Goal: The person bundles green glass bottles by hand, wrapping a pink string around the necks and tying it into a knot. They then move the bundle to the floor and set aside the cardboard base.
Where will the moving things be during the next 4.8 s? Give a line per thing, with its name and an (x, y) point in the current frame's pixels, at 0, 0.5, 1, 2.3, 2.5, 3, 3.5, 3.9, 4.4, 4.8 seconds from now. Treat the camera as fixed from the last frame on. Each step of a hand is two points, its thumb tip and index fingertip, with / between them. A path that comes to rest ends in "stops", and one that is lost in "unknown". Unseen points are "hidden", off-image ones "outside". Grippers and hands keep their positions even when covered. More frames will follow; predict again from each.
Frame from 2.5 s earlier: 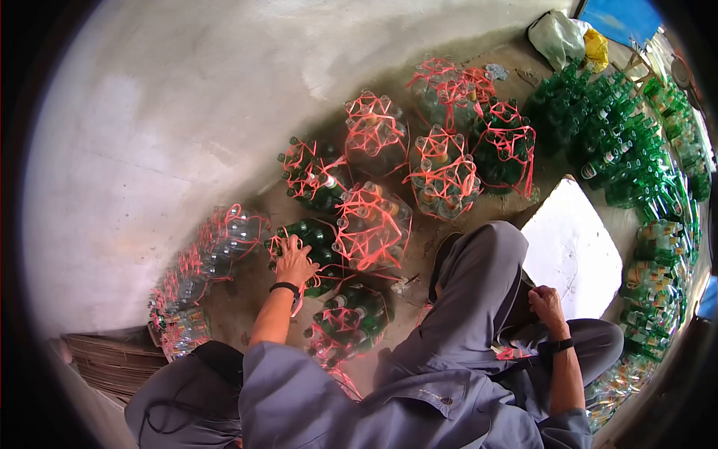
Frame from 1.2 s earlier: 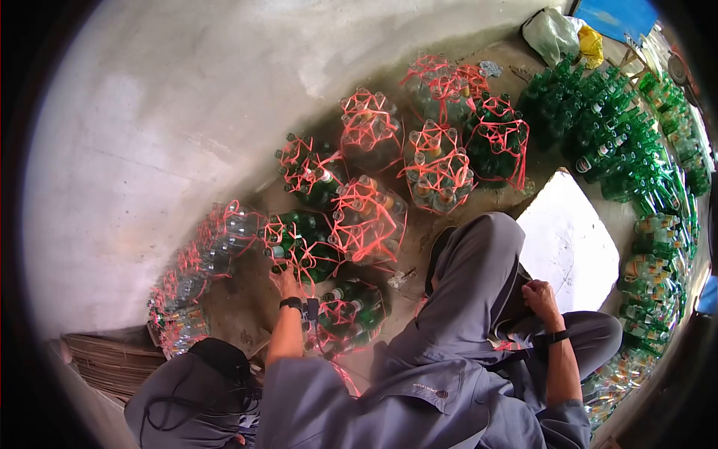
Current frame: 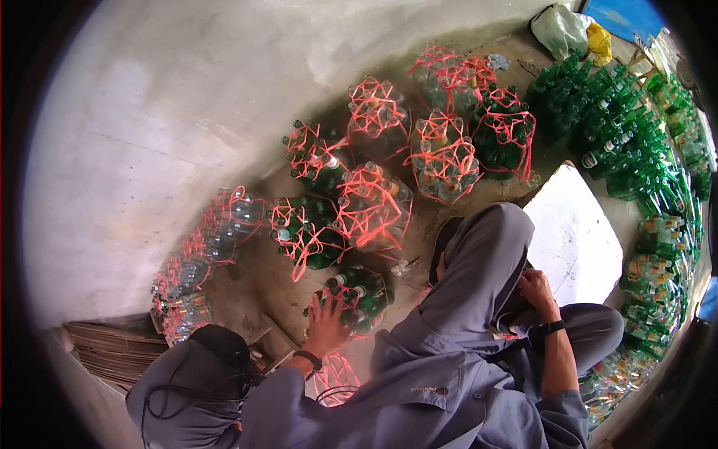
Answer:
left hand: (349, 328)/(342, 300) (350, 320)/(350, 295) (341, 323)/(350, 303) (353, 310)/(342, 298) (346, 312)/(341, 302) (349, 299)/(359, 280) (346, 303)/(351, 289) (339, 291)/(340, 283) (350, 297)/(349, 287) (278, 299)/(269, 303)

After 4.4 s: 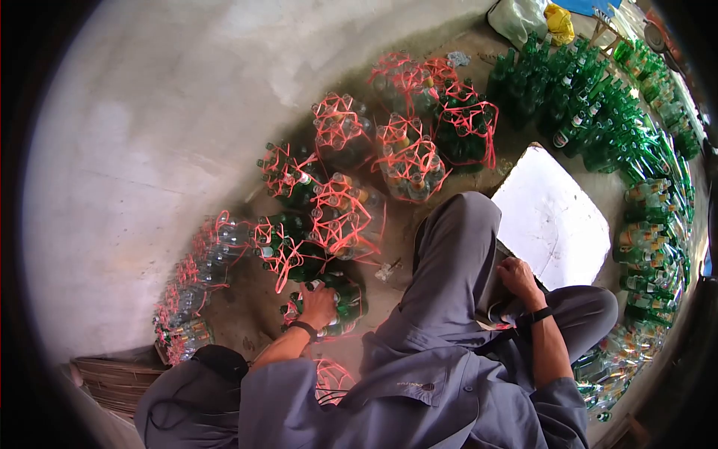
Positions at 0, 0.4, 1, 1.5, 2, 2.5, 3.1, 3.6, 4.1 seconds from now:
left hand: (334, 304)/(332, 295) (267, 313)/(260, 318) (297, 329)/(308, 328) (296, 330)/(310, 327) (256, 338)/(271, 342) (301, 264)/(319, 268) (579, 354)/(568, 354) (587, 330)/(581, 325) (597, 352)/(589, 345)
right hand: (499, 269)/(502, 270) (496, 269)/(499, 269) (497, 268)/(500, 269) (491, 267)/(495, 266) (493, 269)/(496, 266) (499, 271)/(502, 269) (513, 279)/(515, 277) (530, 290)/(527, 286) (497, 276)/(495, 270)

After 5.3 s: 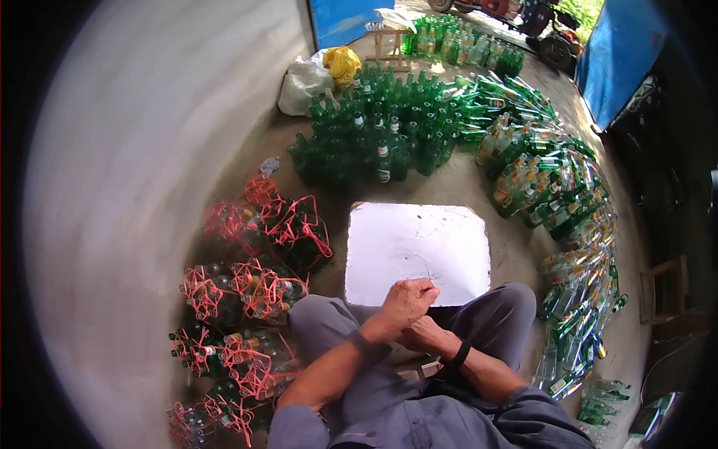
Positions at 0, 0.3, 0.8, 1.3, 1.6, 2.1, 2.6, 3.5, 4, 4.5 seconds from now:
left hand: (435, 291)/(431, 292) (416, 270)/(416, 279) (406, 260)/(409, 273) (393, 263)/(397, 274) (377, 259)/(384, 270) (359, 262)/(366, 271) (335, 277)/(343, 286) (400, 307)/(402, 313) stops
right hand: (396, 336)/(391, 328) (401, 344)/(406, 336) (415, 360)/(419, 353) (398, 366)/(408, 362) (395, 374)/(401, 369) (406, 389)/(413, 381) (418, 378)/(425, 372) (443, 298)/(446, 303) (462, 284)/(459, 288) (452, 266)/(450, 267)

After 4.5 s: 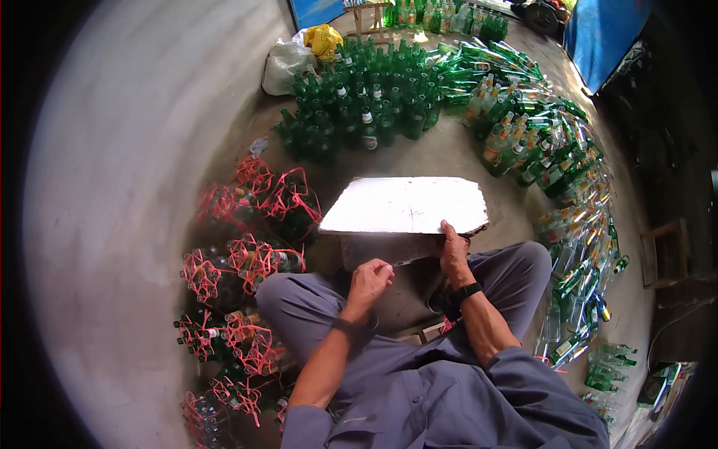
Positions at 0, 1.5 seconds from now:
white cardboard sheet: (406, 205) (324, 179)
left hand: (388, 266)/(391, 271) (330, 212)/(310, 193)
right hand: (443, 222)/(442, 224) (309, 241)/(321, 230)

